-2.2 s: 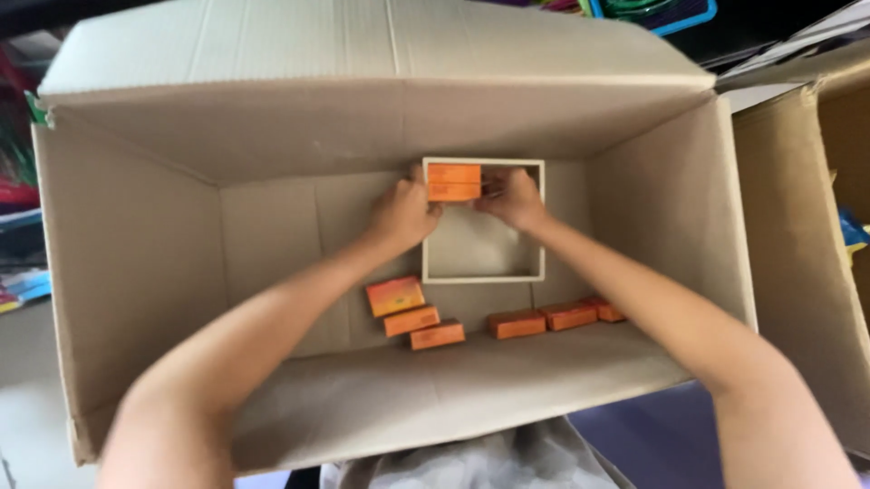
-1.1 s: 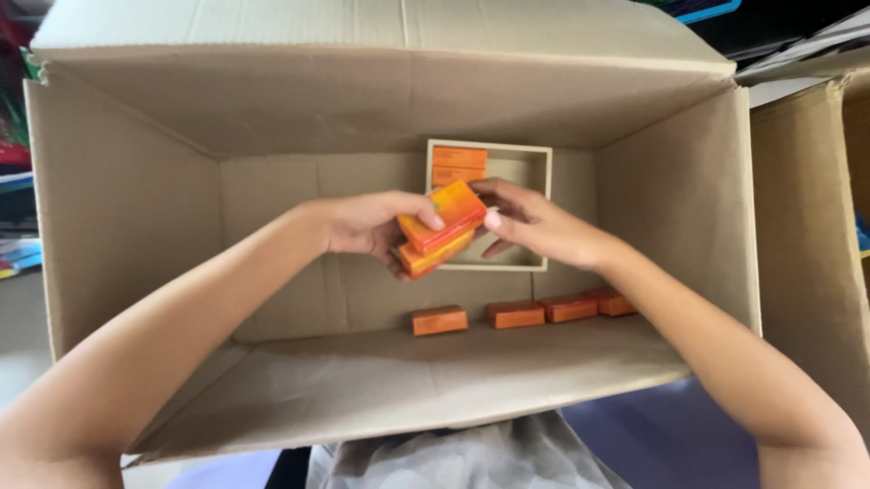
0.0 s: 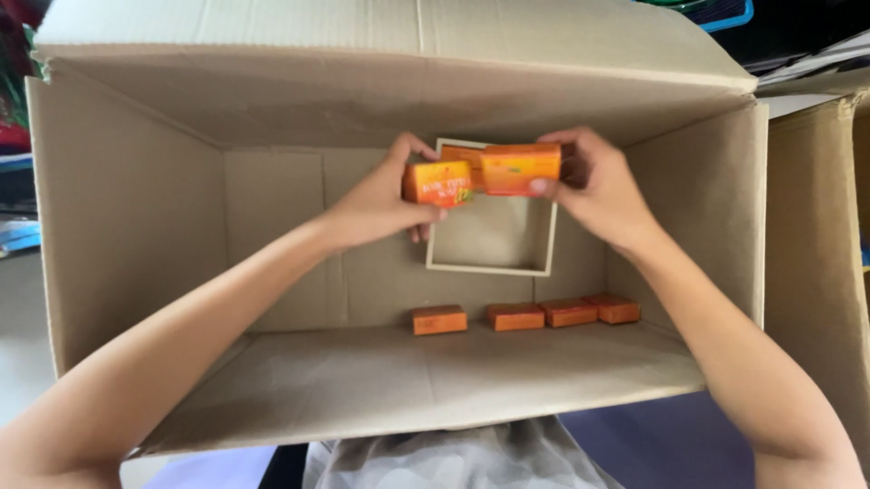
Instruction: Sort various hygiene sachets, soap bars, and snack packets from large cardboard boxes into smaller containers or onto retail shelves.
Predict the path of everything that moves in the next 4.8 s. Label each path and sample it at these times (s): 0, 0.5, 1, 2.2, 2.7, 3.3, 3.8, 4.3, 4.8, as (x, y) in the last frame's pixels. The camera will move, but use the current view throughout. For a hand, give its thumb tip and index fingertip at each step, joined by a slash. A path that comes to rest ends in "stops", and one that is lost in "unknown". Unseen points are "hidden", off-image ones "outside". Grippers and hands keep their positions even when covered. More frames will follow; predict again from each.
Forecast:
orange soap box: (521, 170) (536, 176) (519, 175) (522, 171) (539, 180) (457, 214) (466, 216) (480, 206) (480, 206)
orange soap box: (438, 183) (421, 148) (423, 170) (461, 197) (475, 200) (476, 188) stops
orange soap box: (517, 316) (517, 316) (517, 316) (517, 316) (517, 316) (517, 316) (517, 316) (517, 316) (538, 304)
left hand: (443, 216)/(435, 163) (419, 152)/(416, 123) (410, 173)/(409, 145) (460, 210)/(471, 183) (454, 208)/(456, 197) (441, 235)/(464, 162) (452, 230)/(469, 167) (509, 312)/(516, 308) (518, 297)/(538, 285)
right hand: (532, 190)/(536, 146) (552, 170)/(556, 151) (534, 191)/(524, 154) (519, 186)/(531, 159) (538, 190)/(555, 160) (472, 229)/(468, 207) (488, 230)/(489, 183) (579, 236)/(580, 226) (584, 307)/(588, 281)

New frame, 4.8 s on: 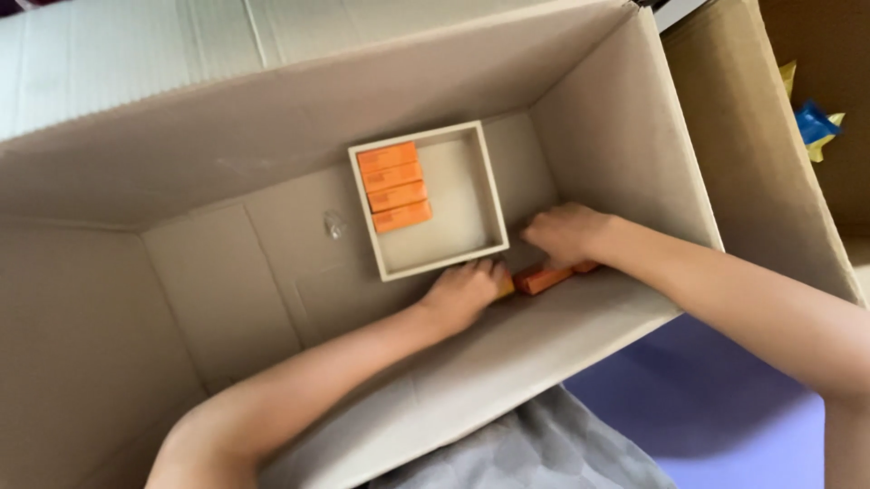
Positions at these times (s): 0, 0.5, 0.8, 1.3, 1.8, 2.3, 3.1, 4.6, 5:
orange soap box: (503, 288) (506, 285) (499, 289) (436, 206) (425, 238) (432, 236) (422, 242) (436, 181) (451, 174)
orange soap box: (542, 278) (535, 274) (530, 251) (545, 255) (512, 236) (506, 199) (429, 169) (434, 159) (444, 154)
left hand: (479, 289)/(495, 270) (483, 286)/(496, 267) (487, 293)/(495, 270) (433, 192)/(426, 159) (425, 243)/(410, 232) (422, 247)/(433, 236) (416, 252)/(419, 223) (429, 195)/(431, 171) (448, 259)/(448, 253)
right hand: (545, 277)/(544, 250) (542, 281)/(542, 257) (544, 266)/(544, 253) (549, 258)/(544, 243) (521, 248)/(497, 214) (516, 203)/(528, 178) (455, 177)/(442, 156) (456, 182)/(451, 165) (545, 245)/(549, 210)

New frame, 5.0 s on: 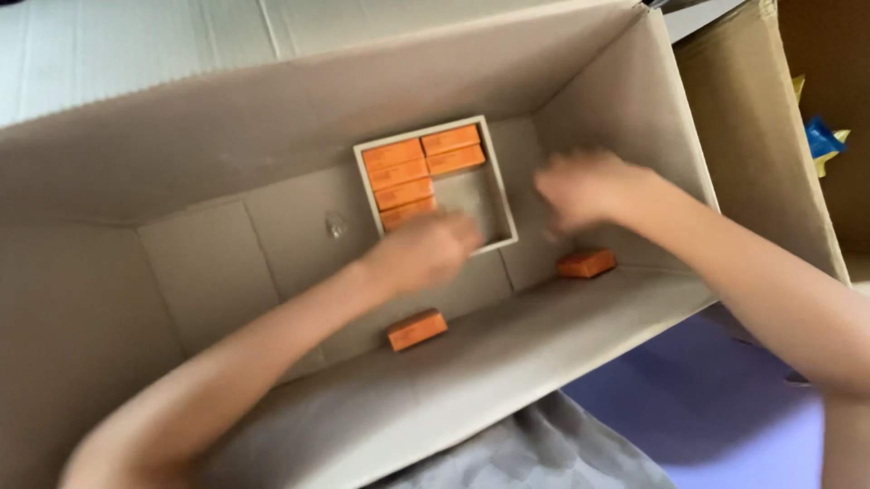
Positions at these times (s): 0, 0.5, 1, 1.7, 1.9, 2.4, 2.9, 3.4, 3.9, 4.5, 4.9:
orange soap box: (416, 329) (438, 283) (462, 234) (463, 195) (487, 192) (480, 193) (470, 187) stops
orange soap box: (586, 264) (570, 264) (575, 264) (534, 202) (547, 148) (530, 169) (506, 196) (479, 215) (482, 215) (467, 211) (480, 202)
white and blue cardboard display tray: (436, 196) (436, 196) (436, 196) (436, 196) (436, 196) (436, 196) (436, 196) (436, 196) (436, 196) (436, 196) (453, 213)
left hand: (459, 251)/(459, 245) (435, 325)/(450, 315) (451, 239)/(475, 185) (462, 203)/(465, 165) (486, 206)/(491, 177) (463, 206)/(471, 181) (460, 207)/(457, 165) (439, 217)/(439, 172) (465, 233)/(466, 205) (458, 229)/(448, 182) (406, 243)/(356, 223)
right hand: (556, 241)/(560, 206) (565, 264)/(575, 256) (572, 256)/(570, 253) (552, 219)/(527, 189) (547, 167)/(543, 139) (534, 167)/(545, 133) (525, 199)/(503, 177) (508, 220)/(501, 207) (512, 220)/(497, 205) (508, 218)/(493, 201) (511, 204)/(524, 164)

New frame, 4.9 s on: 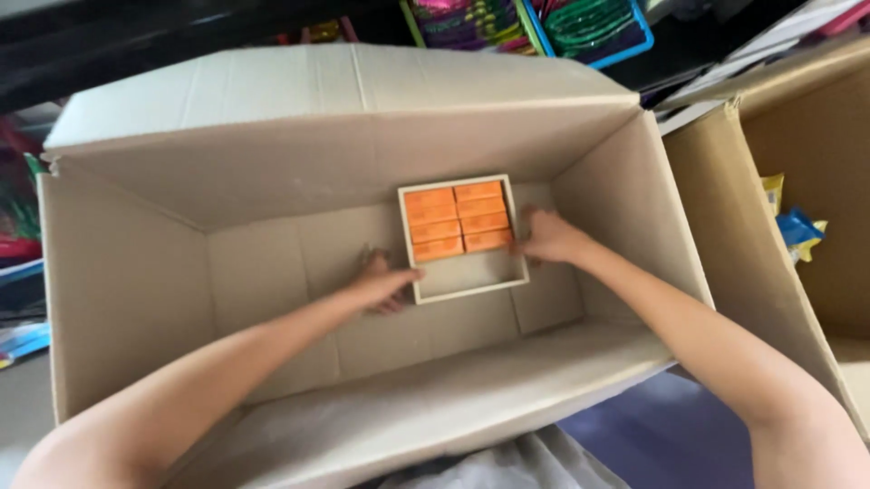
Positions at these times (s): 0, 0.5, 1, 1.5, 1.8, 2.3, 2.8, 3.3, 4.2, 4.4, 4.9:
orange soap box: (428, 198) (415, 231) (300, 174) outside outside outside outside outside hidden hidden hidden
orange soap box: (431, 215) (417, 246) (274, 241) outside outside outside outside outside hidden hidden hidden
orange soap box: (438, 249) (426, 278) (356, 332) outside outside outside outside outside hidden hidden hidden
orange soap box: (435, 231) (411, 264) (20, 481) hidden outside outside outside outside hidden hidden hidden
orange soap box: (484, 223) (477, 251) (477, 214) outside outside outside outside outside hidden hidden hidden
orange soap box: (481, 206) (472, 236) (457, 164) outside outside outside outside outside hidden hidden hidden
orange soap box: (477, 192) (466, 224) (425, 125) outside outside outside outside hidden hidden hidden hidden
orange soap box: (487, 240) (483, 269) (519, 260) outside outside outside outside outside hidden hidden hidden
white and blue cardboard display tray: (464, 239) (456, 281) (423, 339) outside outside outside outside outside outside outside hidden
left hand: (419, 268)/(377, 249) (411, 290)/(411, 296) outside/(253, 421) unknown
right hand: (513, 244)/(526, 212) (522, 283)/(531, 282) (625, 304)/(595, 238) outside outside outside outside outside outside outside outside

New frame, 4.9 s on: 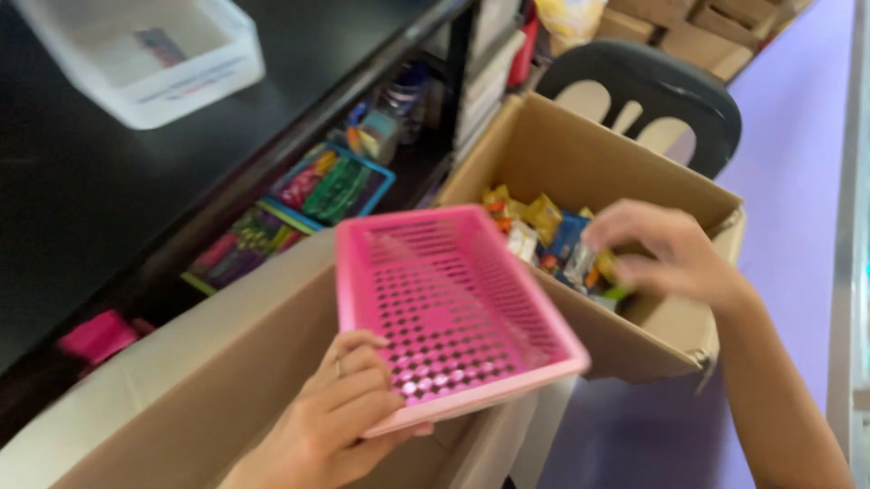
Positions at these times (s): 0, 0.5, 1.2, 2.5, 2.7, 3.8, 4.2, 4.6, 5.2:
pink plastic basket: (442, 315) (396, 322) (394, 273) hidden hidden hidden hidden hidden hidden
white packet with yellow stripe: (522, 242) (522, 242) (522, 242) (522, 242) (522, 242) (518, 262) (512, 261) (519, 239) (400, 331)
blue snack packet: (567, 235) (567, 235) (567, 235) (567, 235) (567, 235) (551, 230) (545, 233) (559, 198) (465, 284)
yellow snack packet: (542, 216) (542, 216) (542, 216) (542, 216) (542, 216) (542, 216) (529, 203) (537, 191) (433, 246)
left hand: (430, 440)/(401, 418) (317, 410)/(300, 353) (302, 376)/(306, 367) unknown
right hand: (613, 273)/(604, 252) (513, 294)/(502, 274) (493, 305)/(481, 291) (491, 289)/(482, 265) (508, 259)/(497, 268) (552, 247)/(552, 210) (551, 246)/(542, 221) (560, 215)/(552, 193) (480, 280)/(440, 261)

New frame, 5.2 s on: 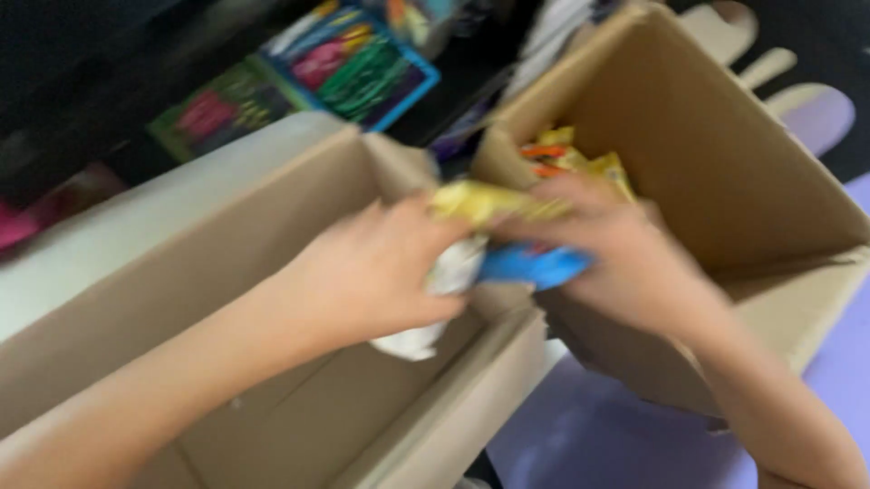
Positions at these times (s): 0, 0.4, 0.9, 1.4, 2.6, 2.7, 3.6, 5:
white packet with yellow stripe: (432, 302) (291, 387) (246, 413) stops
blue snack packet: (533, 265) (368, 354) (362, 346) stops
yellow snack packet: (492, 205) (379, 320) (354, 307) (354, 307) (354, 307) (354, 307) (354, 307) hidden
yellow snack packet: hidden hidden hidden (613, 203) (614, 215) (612, 216) (604, 223) (779, 97)
blue snack packet: (619, 260) (619, 260) (619, 260) (619, 260) (619, 260) (619, 260) (610, 252) (705, 229)
left hand: (450, 302)/(461, 236) (331, 367)/(343, 328) (427, 200)/(414, 196) (588, 233)/(602, 203) (583, 247)/(613, 233) (581, 245)/(607, 234) (585, 220)/(595, 223) (700, 158)/(738, 132)
right hand: (549, 264)/(507, 226) (398, 345)/(385, 340) (444, 297)/(411, 290) (651, 251)/(663, 226) (623, 286)/(612, 243) (626, 290)/(609, 246) (622, 274)/(615, 255) (773, 199)/(745, 177)

